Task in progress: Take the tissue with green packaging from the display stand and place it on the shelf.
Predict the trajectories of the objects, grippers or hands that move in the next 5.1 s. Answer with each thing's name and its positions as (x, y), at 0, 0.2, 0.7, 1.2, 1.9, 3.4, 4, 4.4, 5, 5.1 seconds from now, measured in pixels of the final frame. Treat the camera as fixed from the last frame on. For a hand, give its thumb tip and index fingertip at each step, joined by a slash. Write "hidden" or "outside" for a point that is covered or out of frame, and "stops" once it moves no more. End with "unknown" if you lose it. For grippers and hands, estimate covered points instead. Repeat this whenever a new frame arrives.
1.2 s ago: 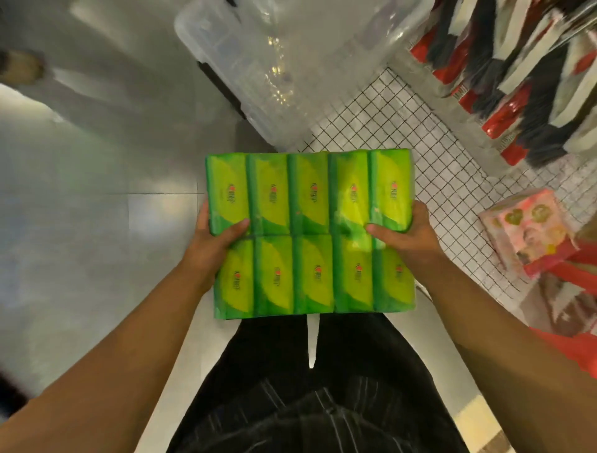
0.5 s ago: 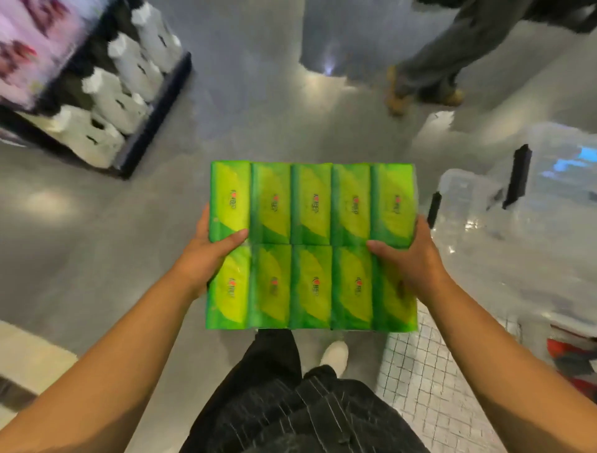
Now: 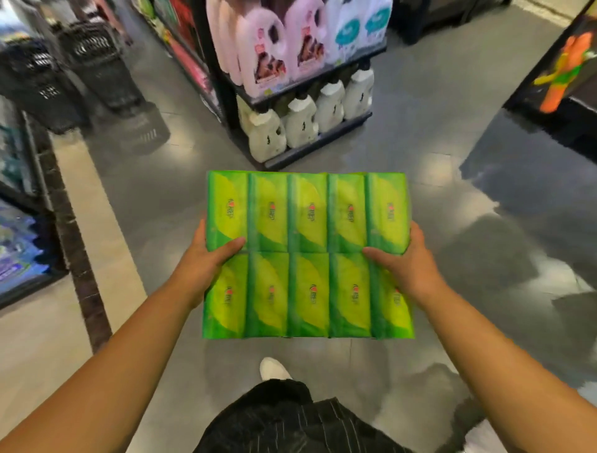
green tissue multipack: (309, 254) (238, 210) (151, 125) (58, 59) outside outside outside outside outside outside
left hand: (245, 239)/(224, 210) (167, 198)/(145, 178) (80, 122)/(54, 117) outside outside outside outside outside outside outside
right hand: (365, 248)/(393, 219) (290, 197)/(315, 171) (183, 99)/(198, 75) (86, 32)/(99, 19) outside outside outside outside outside outside

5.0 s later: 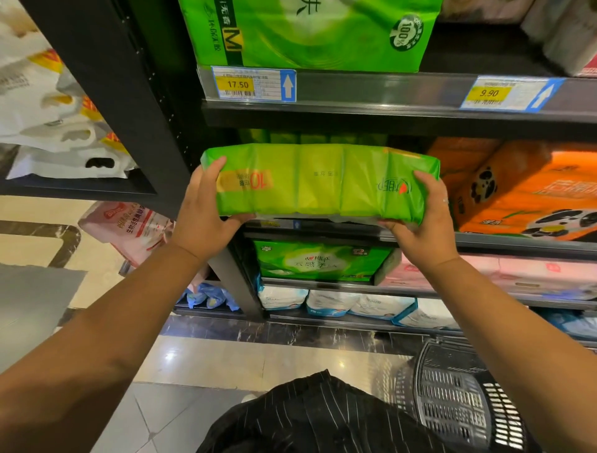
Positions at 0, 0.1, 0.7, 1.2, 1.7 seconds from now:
green tissue multipack: (319, 184) (319, 180) (321, 173) stops
left hand: (250, 212)/(222, 158) (250, 207)/(223, 154) (255, 191)/(208, 159) (271, 182)/(219, 148) (289, 207)/(256, 166)
right hand: (383, 219)/(412, 173) (381, 214)/(420, 164) (377, 187)/(438, 159) (362, 191)/(400, 163) (354, 196)/(397, 167)

